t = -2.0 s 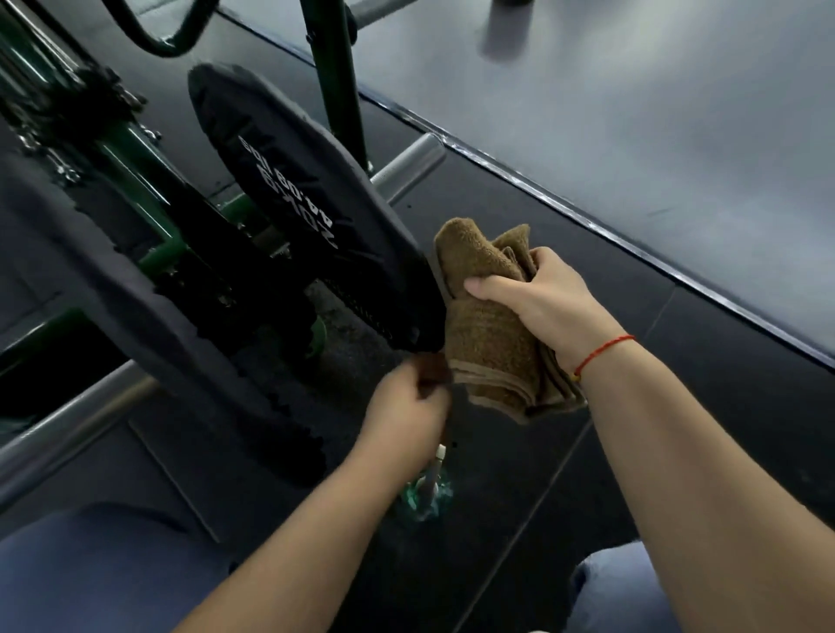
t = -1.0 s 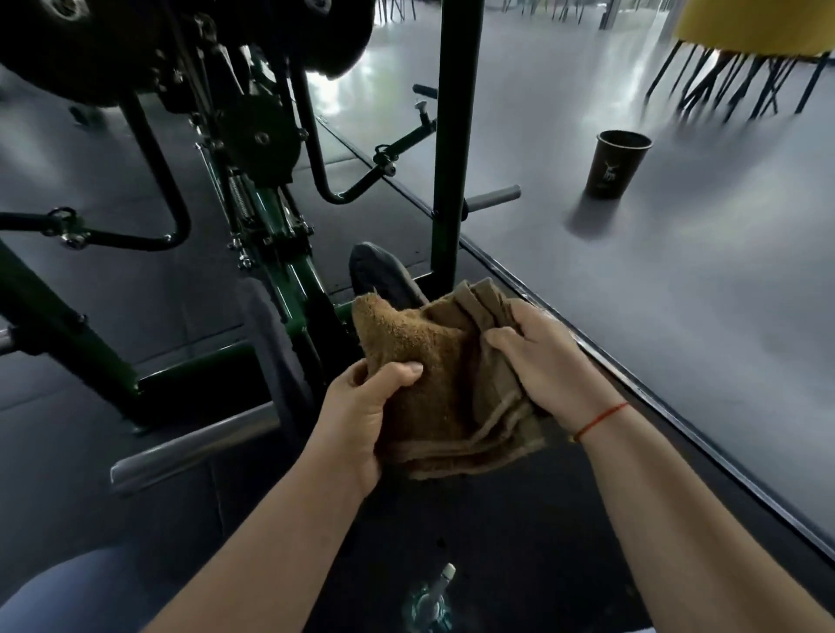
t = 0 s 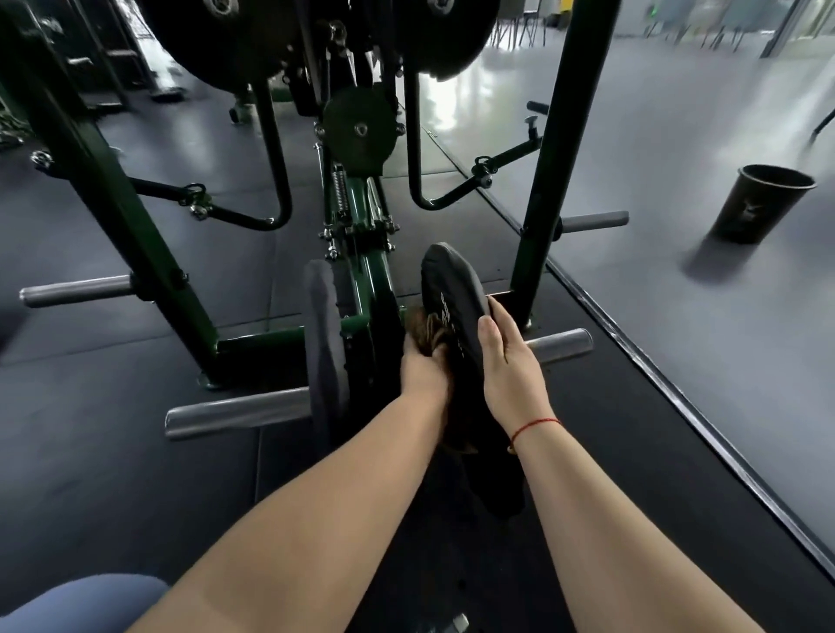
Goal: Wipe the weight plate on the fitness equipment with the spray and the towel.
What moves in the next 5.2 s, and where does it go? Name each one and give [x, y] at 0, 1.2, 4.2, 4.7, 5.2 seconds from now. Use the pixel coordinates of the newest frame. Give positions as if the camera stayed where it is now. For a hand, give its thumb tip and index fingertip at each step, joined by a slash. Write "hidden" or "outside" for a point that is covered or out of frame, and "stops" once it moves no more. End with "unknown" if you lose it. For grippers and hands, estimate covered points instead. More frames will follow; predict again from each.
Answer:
brown towel: [431, 342] [452, 422] [451, 374] [459, 415] [469, 426]
black 20 kg weight plate: [467, 372] [464, 362] [467, 348] [463, 348] [455, 350]
left hand: [448, 346]/[425, 324] [464, 446]/[448, 415] [468, 403]/[444, 370] [470, 428]/[447, 423] unknown
right hand: [487, 316]/[491, 295] [494, 332]/[494, 311] [480, 347]/[476, 370] [489, 298]/[478, 328] [474, 290]/[481, 335]

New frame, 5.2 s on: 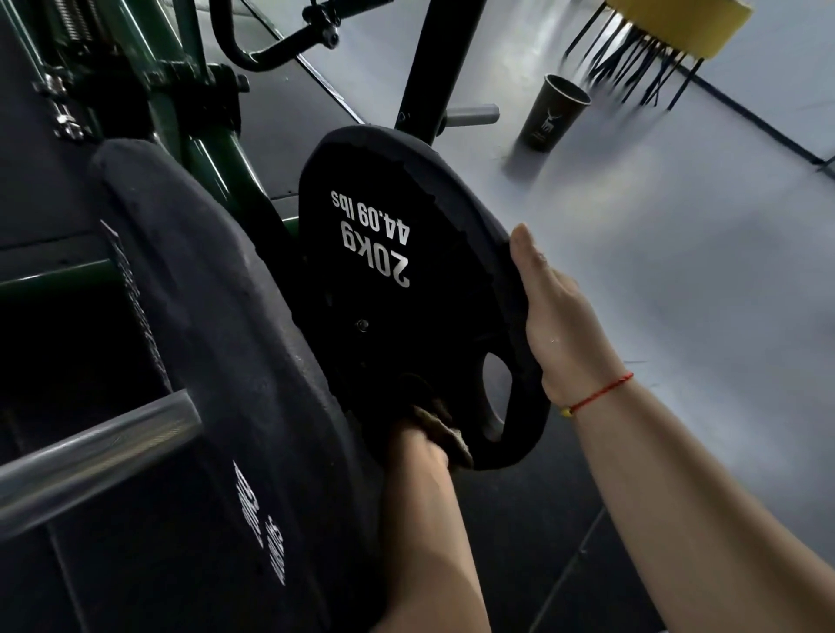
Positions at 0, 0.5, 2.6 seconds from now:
brown towel: [441, 391] [456, 400] [464, 419]
right hand: [512, 213]/[468, 274] [506, 151]/[480, 205] [494, 169]/[502, 253]

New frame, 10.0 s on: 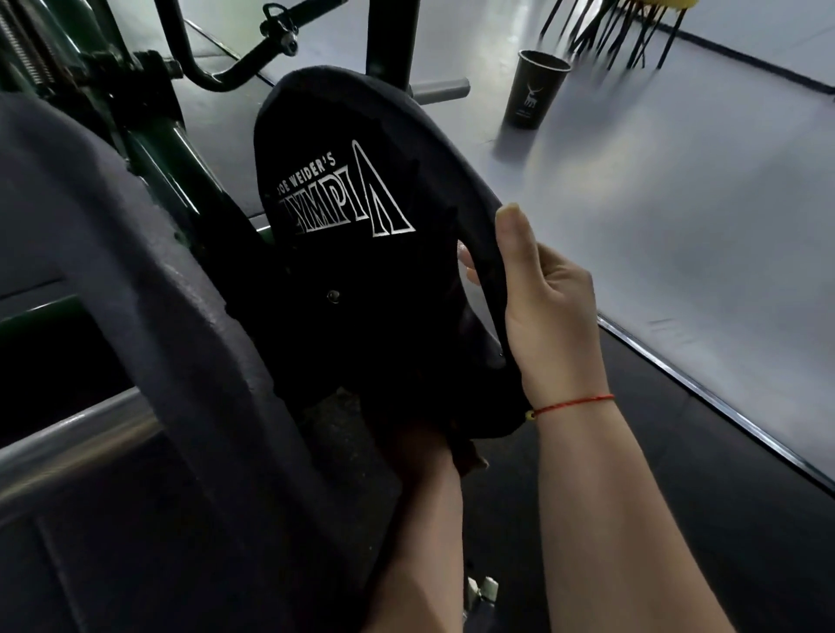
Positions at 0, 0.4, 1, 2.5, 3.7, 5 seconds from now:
brown towel: [424, 357] [425, 354] [494, 444] [358, 101] outside [164, 37]
teal spray bottle: [480, 608] [480, 608] [480, 608] outside [479, 496] [460, 544]
black 20 kg weight plate: [389, 255] [390, 262] [389, 261] [436, 288] stops
right hand: [507, 196]/[484, 267] [512, 209]/[494, 262] [506, 213]/[466, 245] [398, 544]/[399, 538] [364, 376]/[345, 384] [354, 473]/[323, 458]

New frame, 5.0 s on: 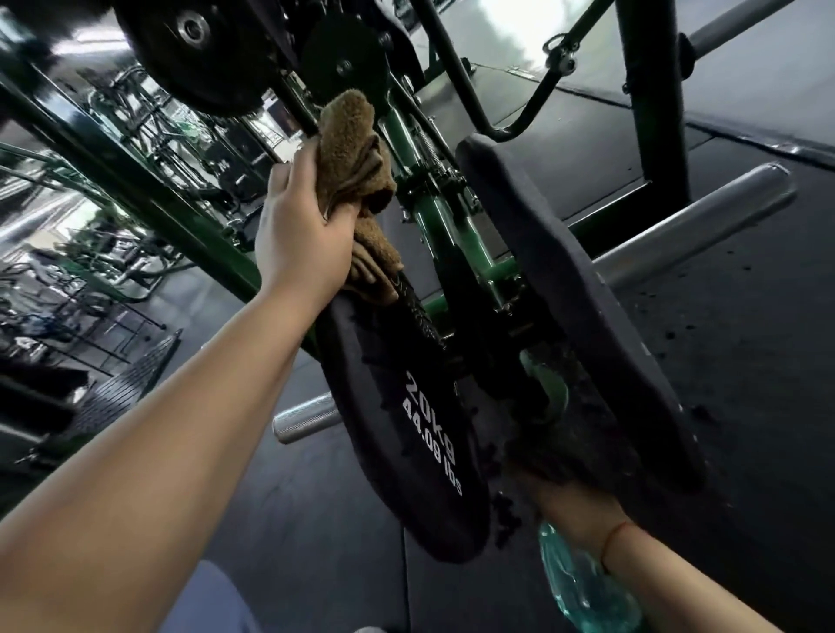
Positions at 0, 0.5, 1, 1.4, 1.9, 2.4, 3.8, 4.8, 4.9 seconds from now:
brown towel: [355, 189] [356, 189] [360, 185] [328, 205] [344, 259] [383, 258] [374, 289] [379, 304] [389, 287]
teal spray bottle: [583, 574] [582, 597] [463, 585] stops
black 20 kg weight plate: [402, 405] [402, 405] [402, 405] [402, 405] [410, 432] [414, 415] [400, 434] [409, 395] [400, 391]
left hand: [349, 197]/[317, 137] [343, 196]/[309, 136] [347, 198]/[320, 131] [341, 200]/[321, 164] [330, 271]/[307, 229] [329, 280]/[289, 235] [330, 266]/[296, 221] [338, 343]/[290, 292] [328, 359]/[276, 312]
right hand: [496, 459]/[515, 449] [540, 553]/[553, 472] [549, 484]/[547, 462] [284, 193]/[327, 196] [341, 288]/[335, 250] [383, 293]/[378, 268] [350, 307]/[354, 274] [378, 315]/[371, 277] [384, 310]/[384, 272]

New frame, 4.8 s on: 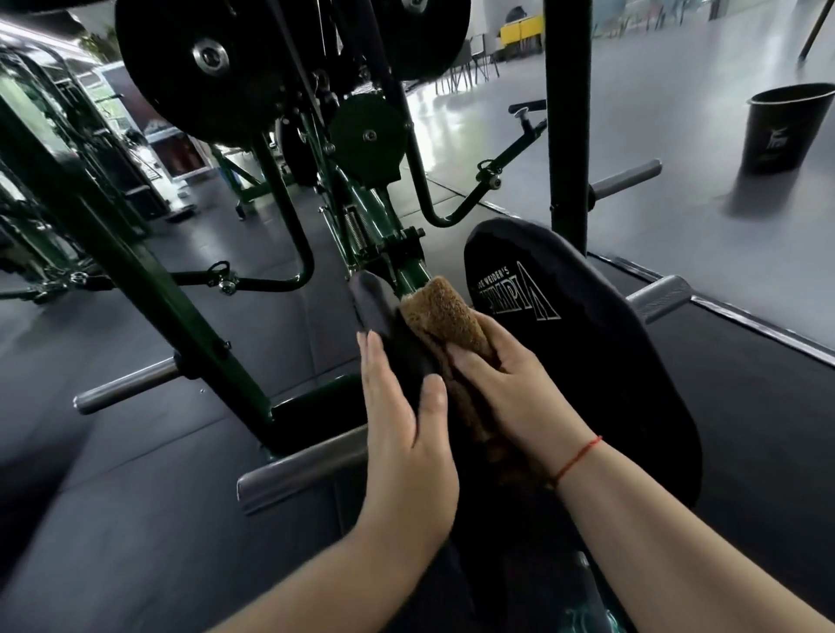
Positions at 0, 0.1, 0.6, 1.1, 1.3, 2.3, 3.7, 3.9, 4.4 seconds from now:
brown towel: [450, 342] [442, 329] [456, 384] [449, 341] [458, 389] [468, 382] [501, 486] [516, 490] [508, 507]
left hand: [431, 373]/[370, 321] [434, 387]/[371, 338] [404, 321]/[361, 289] [399, 338]/[363, 304] [400, 343]/[366, 304] [406, 376]/[372, 333] [434, 371]/[373, 330] [435, 374]/[375, 329] [437, 386]/[385, 336]
right hand: [450, 352]/[442, 316] [439, 350]/[434, 315] [451, 397]/[448, 362] [451, 365]/[444, 319] [456, 418]/[452, 368] [468, 402]/[460, 349] [484, 457]/[477, 450] [471, 446]/[461, 421] [492, 517]/[479, 466]

